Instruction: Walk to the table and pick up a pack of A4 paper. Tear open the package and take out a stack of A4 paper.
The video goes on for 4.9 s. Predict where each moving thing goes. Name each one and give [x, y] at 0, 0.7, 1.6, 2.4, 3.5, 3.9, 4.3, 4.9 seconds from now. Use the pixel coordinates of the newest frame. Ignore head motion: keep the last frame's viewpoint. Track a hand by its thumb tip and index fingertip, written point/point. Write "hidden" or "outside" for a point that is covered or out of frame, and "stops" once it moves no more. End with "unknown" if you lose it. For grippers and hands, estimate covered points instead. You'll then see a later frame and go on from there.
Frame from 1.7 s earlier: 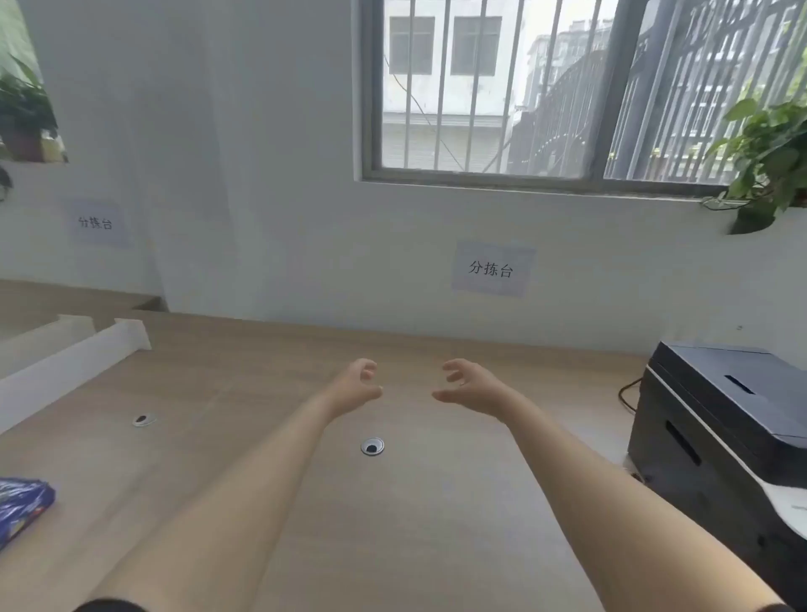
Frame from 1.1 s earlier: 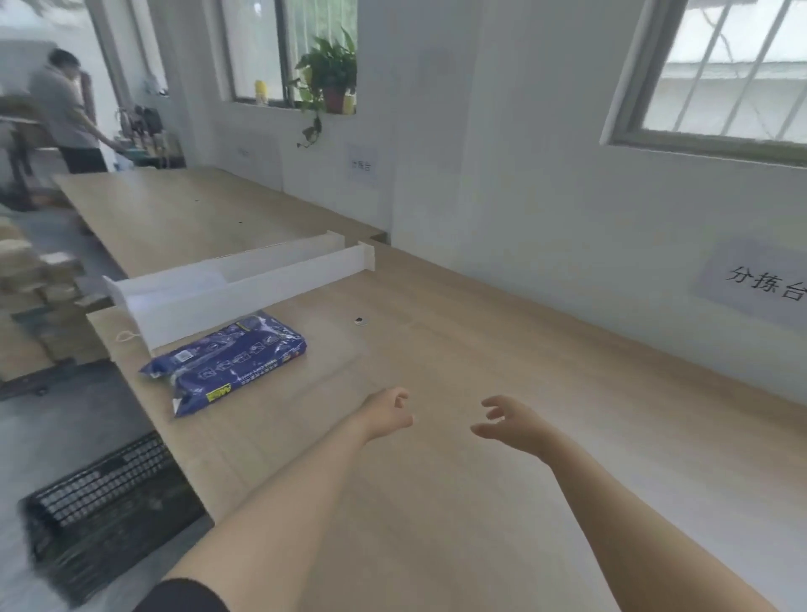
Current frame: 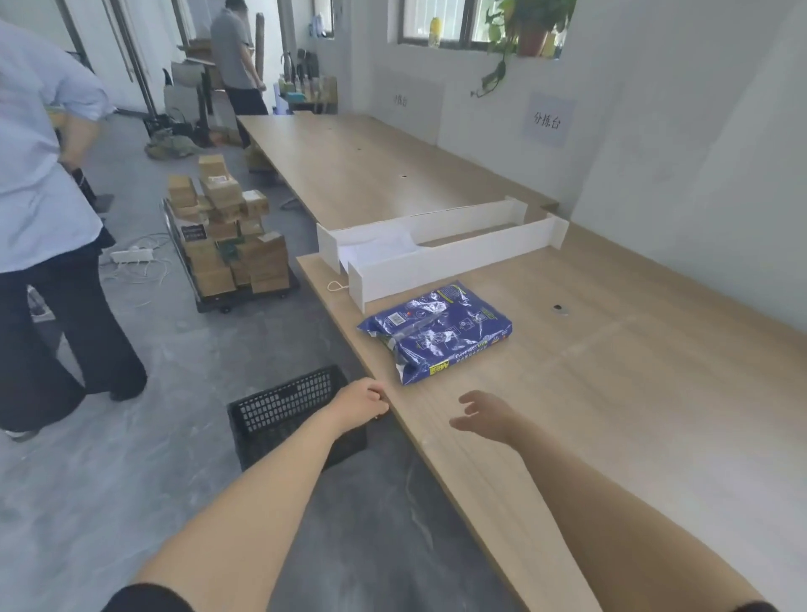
blue A4 paper package: [438, 331] [438, 331] [433, 329] [426, 325] [421, 318] [421, 320] [420, 310] [425, 317]
left hand: [387, 406]/[384, 389] [385, 338]/[383, 329] [394, 318]/[407, 311] [399, 318]/[411, 321] [393, 332]/[411, 327] [386, 335]/[411, 328] [395, 314]/[419, 305] [389, 308]/[398, 308]
right hand: [450, 420]/[461, 401] [439, 337]/[447, 329] [439, 313]/[445, 315] [417, 327]/[417, 332] [418, 342]/[421, 345] [396, 339]/[413, 333] [428, 327]/[434, 328] [413, 363]/[421, 358]

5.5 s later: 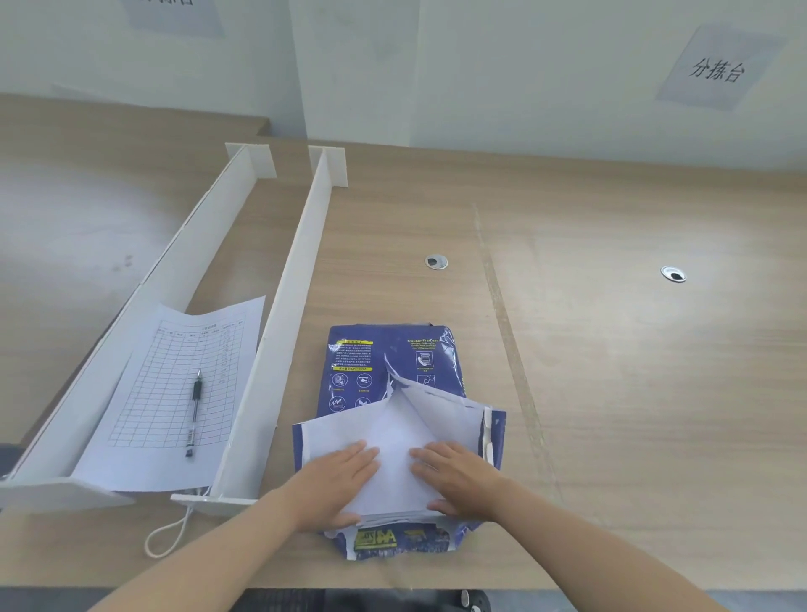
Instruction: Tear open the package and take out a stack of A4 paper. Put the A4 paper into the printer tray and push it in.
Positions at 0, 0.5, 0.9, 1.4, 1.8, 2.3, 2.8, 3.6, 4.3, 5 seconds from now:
stack of white A4 paper: [395, 454] [395, 454] [402, 449] [405, 445] [406, 444] [392, 443] [397, 433] [591, 346] outside outside
left hand: [361, 553]/[371, 477] [348, 553]/[359, 499] [364, 508]/[379, 460] [347, 514]/[342, 517] [374, 479]/[378, 470] [345, 462]/[344, 524] [374, 447]/[384, 433] [471, 339]/[493, 321] outside outside
right hand: [437, 543]/[421, 491] [428, 533]/[414, 489] [421, 528]/[415, 491] [418, 543]/[411, 495] [457, 549]/[418, 482] [466, 485]/[424, 468] [475, 427]/[428, 427] [617, 338]/[596, 325] outside outside

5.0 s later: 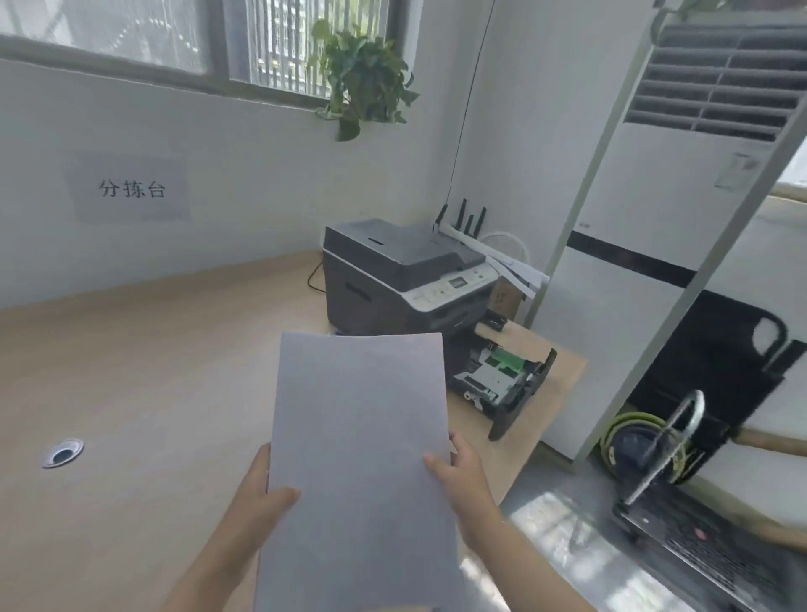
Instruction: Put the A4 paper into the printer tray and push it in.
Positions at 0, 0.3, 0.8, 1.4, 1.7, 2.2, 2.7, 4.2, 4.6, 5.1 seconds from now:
stack of white A4 paper: [362, 473] [402, 390] [428, 348] [424, 340] [481, 334] [504, 355] [489, 364] stops
left hand: [306, 501]/[307, 448] [363, 401]/[364, 378] [399, 373]/[405, 352] [395, 361]/[415, 348] [448, 340]/[457, 334] [480, 367]/[485, 361] [462, 370]/[461, 365] [469, 376]/[454, 367] [480, 394]/[465, 388] [475, 393]/[480, 381]
right hand: [425, 461]/[421, 439] [445, 390]/[442, 371] [450, 346]/[442, 334] [451, 343]/[446, 333] [498, 321]/[490, 315] [515, 346]/[520, 342] [496, 345]/[484, 344] [525, 377]/[505, 369] [515, 360]/[506, 355] [517, 355]/[503, 354]

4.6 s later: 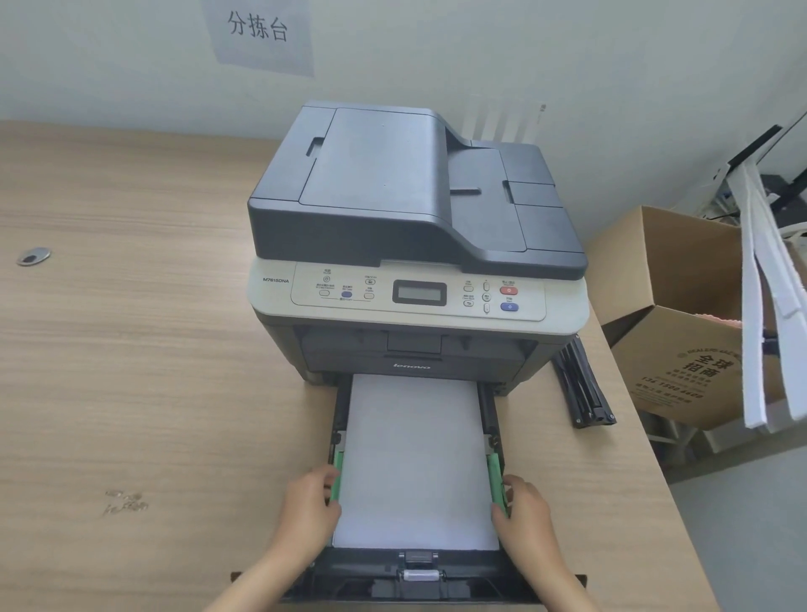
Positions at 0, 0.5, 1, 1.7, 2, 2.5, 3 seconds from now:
stack of white A4 paper: [415, 461] [415, 461] [415, 461] [413, 455] [411, 422] [410, 384] hidden
black printer paper tray: [414, 507] [414, 507] [414, 507] [414, 509] [413, 466] [410, 406] [408, 384]
left hand: [327, 500]/[336, 468] [327, 491]/[342, 484] [345, 502]/[353, 458] [324, 583]/[369, 553] [326, 511]/[346, 485] [319, 412]/[262, 348] [323, 377]/[300, 344]
right hand: [499, 506]/[503, 479] [512, 501]/[502, 471] [483, 516]/[488, 462] [476, 590]/[449, 541] [473, 528]/[463, 499] [491, 423]/[533, 354] [493, 389]/[521, 359]

